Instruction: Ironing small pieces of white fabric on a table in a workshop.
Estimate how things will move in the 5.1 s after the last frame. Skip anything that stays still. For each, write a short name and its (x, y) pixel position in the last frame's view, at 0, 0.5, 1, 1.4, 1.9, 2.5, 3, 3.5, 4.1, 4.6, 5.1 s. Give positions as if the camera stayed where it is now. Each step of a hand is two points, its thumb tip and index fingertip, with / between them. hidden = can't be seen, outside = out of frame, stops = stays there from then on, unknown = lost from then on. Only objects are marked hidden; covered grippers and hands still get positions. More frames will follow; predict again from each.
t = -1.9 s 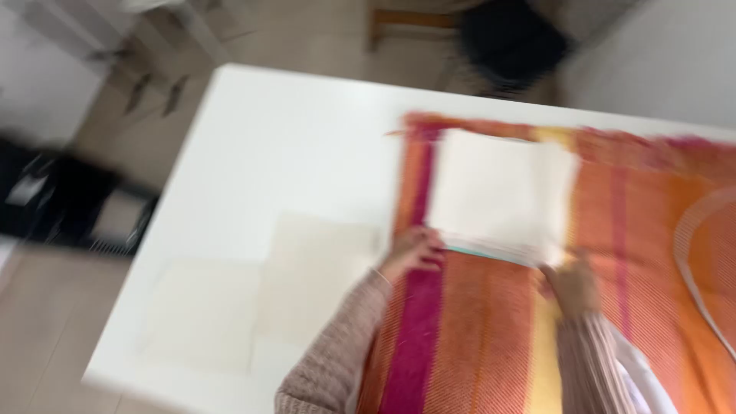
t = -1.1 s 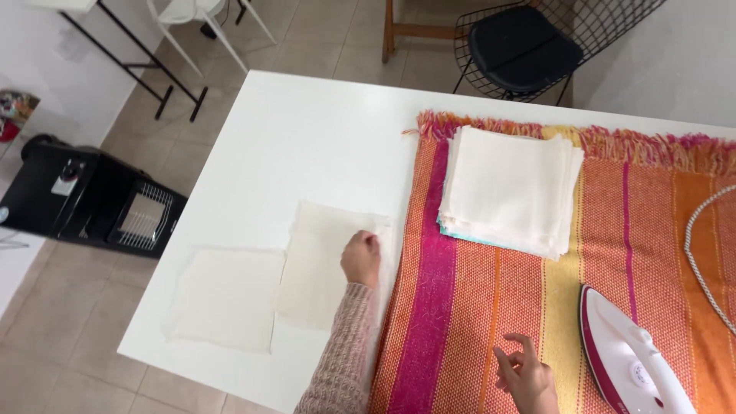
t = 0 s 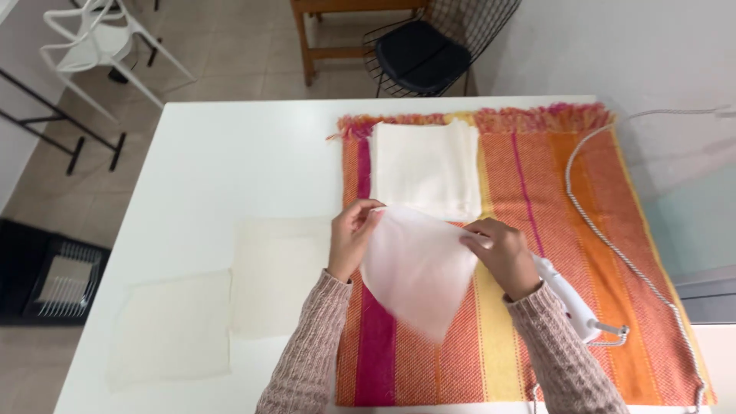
white and magenta steam iron: (568, 301) (568, 301) (568, 301) (536, 292) (432, 261) (430, 366) (425, 278) (449, 312) (463, 350) (551, 317) (591, 291)
thin white fabric square: (421, 267) (428, 282) (423, 303) (423, 306) (423, 306) (423, 306) (423, 306) (423, 306) (423, 306) (423, 306) (435, 311)
left hand: (381, 211)/(384, 205) (382, 327)/(388, 323) (375, 355)/(385, 352) (355, 357)/(365, 348) (348, 352)/(355, 344) (331, 344)/(333, 332) (336, 350)/(336, 336) (337, 348)/(337, 335) (343, 348)/(341, 333) (380, 299)/(363, 283) (395, 261)/(386, 247)
right hand: (461, 244)/(464, 230) (488, 333)/(487, 328) (490, 351)/(490, 334) (521, 271)/(540, 290) (413, 252)/(432, 243) (413, 384)/(435, 366) (412, 276)/(440, 282) (460, 309)/(440, 312) (451, 358)/(478, 360) (551, 316)/(543, 294) (470, 267)/(477, 259)

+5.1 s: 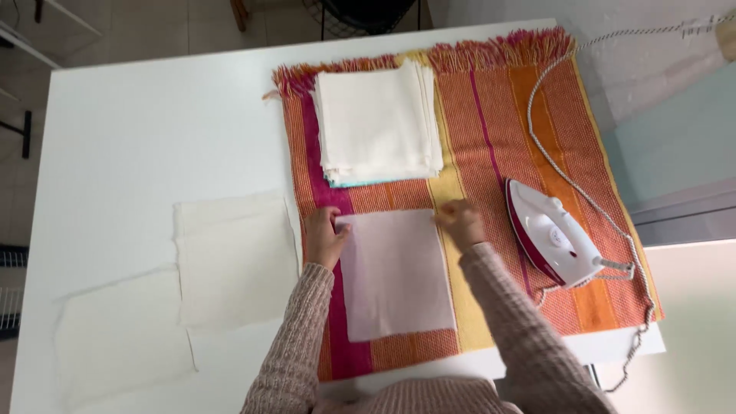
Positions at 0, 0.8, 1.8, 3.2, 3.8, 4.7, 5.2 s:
white and magenta steam iron: (552, 236) (552, 236) (552, 236) (490, 209) (462, 200) (422, 200) (402, 199)
left hand: (352, 227)/(340, 212) (345, 220)/(340, 212) (332, 222)/(340, 220) (430, 238)/(431, 211) (389, 216)/(397, 209) (344, 217)/(349, 213) (330, 219)/(337, 211)
right hand: (431, 221)/(438, 212) (427, 221)/(433, 214) (436, 212)/(433, 209) (485, 218)/(493, 199) (458, 213)/(469, 196) (416, 211)/(429, 195) (387, 210)/(405, 193)

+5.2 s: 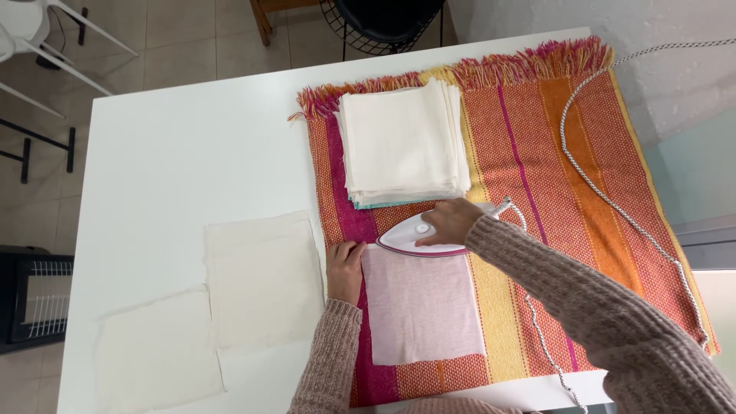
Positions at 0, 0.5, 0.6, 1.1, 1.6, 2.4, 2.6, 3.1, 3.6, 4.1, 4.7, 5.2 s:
white and magenta steam iron: (430, 235) (407, 234) (406, 235) (457, 236) (475, 236) (559, 253) (589, 258) (600, 265) (600, 265) (600, 265) (600, 265) (598, 282)
left hand: (358, 252)/(365, 244) (345, 268)/(343, 242) (346, 270)/(347, 241) (351, 274)/(367, 246) (350, 274)/(364, 248) (350, 279)/(363, 250) (363, 313)/(361, 292) (390, 361)/(374, 343) (452, 376)/(450, 361) (488, 376)/(492, 372) (485, 373)/(495, 366) (485, 371)/(494, 366)
right hand: (415, 244)/(433, 225) (392, 245)/(406, 224) (393, 248)/(405, 225) (438, 242)/(455, 222) (450, 235)/(471, 221) (544, 248)/(565, 237) (567, 252)/(569, 238) (494, 365)/(491, 364) (489, 365)/(494, 359) (489, 358)/(490, 346) (619, 374)/(631, 372) (588, 285)/(601, 276)

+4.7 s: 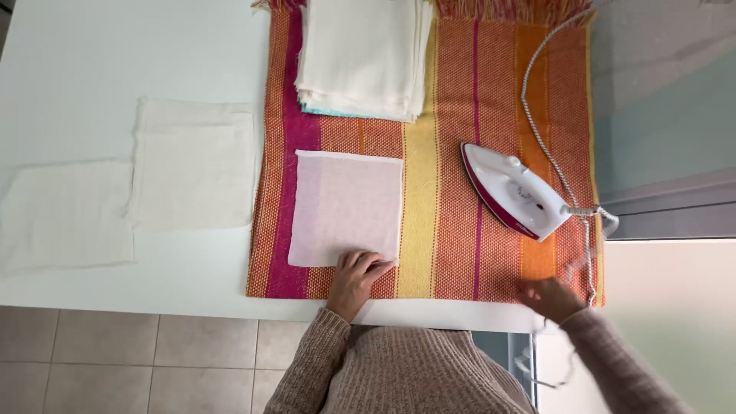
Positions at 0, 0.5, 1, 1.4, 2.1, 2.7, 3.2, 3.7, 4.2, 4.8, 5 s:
white and magenta steam iron: (514, 192) (504, 200) (458, 283) (447, 280) (411, 275) (385, 275) (362, 272) (407, 278) (437, 284) (415, 275) (377, 268)
left hand: (381, 267)/(393, 263) (381, 265)/(392, 262) (380, 260)/(388, 256) (361, 259)/(358, 256) (306, 255)/(304, 252) (290, 255)/(284, 255) (280, 254)/(274, 254) (283, 258)/(276, 256) (287, 257)/(281, 258) (281, 256)/(274, 255) (278, 254)/(271, 253)
right hand: (511, 294)/(522, 294) (493, 200)/(510, 196) (448, 294)/(460, 275) (436, 292)/(449, 273) (395, 286)/(413, 270) (364, 284)/(381, 268) (335, 282)/(354, 263) (382, 282)/(405, 273) (416, 288)/(434, 279) (392, 284)/(411, 265) (347, 280)/(364, 256)

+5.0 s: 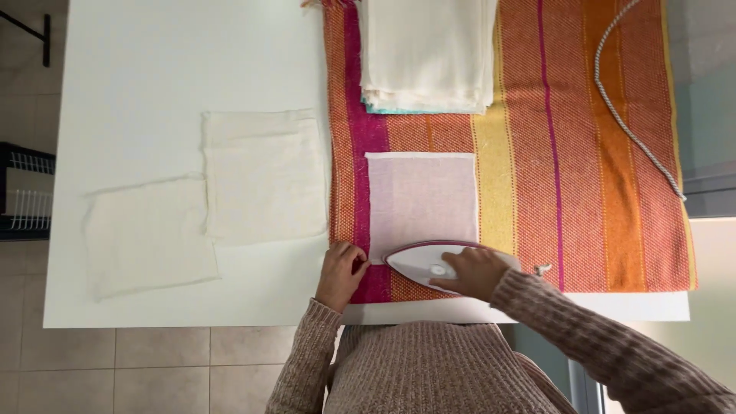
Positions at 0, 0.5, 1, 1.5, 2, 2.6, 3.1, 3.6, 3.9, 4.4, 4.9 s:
white and magenta steam iron: (444, 267) (433, 265) (431, 265) (503, 263) (565, 258) (570, 230) stops
thin white fabric square: (422, 208) (422, 208) (422, 208) (422, 208) (419, 224) (411, 210) (413, 206) (375, 112) (387, 99) (410, 55) (419, 45)
left hand: (368, 262)/(362, 261) (341, 253)/(348, 240) (353, 271)/(365, 248) (370, 279)/(373, 254) (457, 167)/(456, 155) (454, 160)/(457, 146) (449, 147)/(449, 145) (391, 43)/(392, 40) (386, 28)/(390, 28) outside outside
right hand: (434, 283)/(445, 258) (418, 280)/(430, 257) (415, 275)/(431, 257) (494, 265)/(514, 254) (579, 252)/(605, 244) (475, 241)/(491, 221) (461, 249)/(470, 235) (440, 80)/(448, 59) (423, 106)/(411, 114) outside outside

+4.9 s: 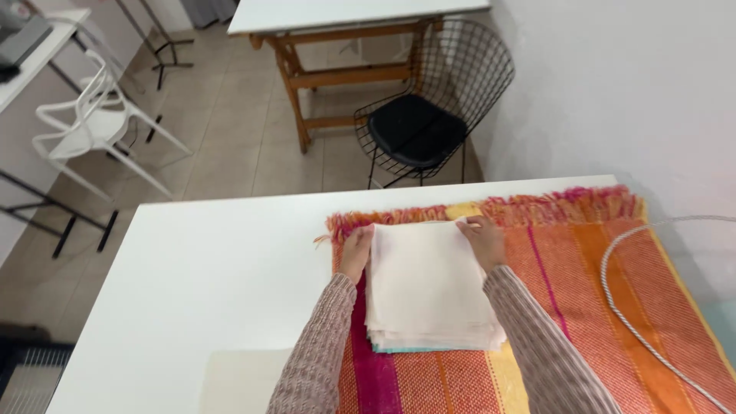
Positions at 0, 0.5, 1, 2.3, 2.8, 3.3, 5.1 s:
thin white fabric square: (244, 388) (244, 388) (244, 388) outside (278, 413) outside outside
left hand: (373, 226)/(374, 229) (367, 359)/(372, 357) (312, 377)/(308, 377) (302, 366)/(301, 359) (232, 403)/(235, 389) outside outside
right hand: (458, 219)/(467, 218) (482, 347)/(507, 324) outside outside outside outside outside

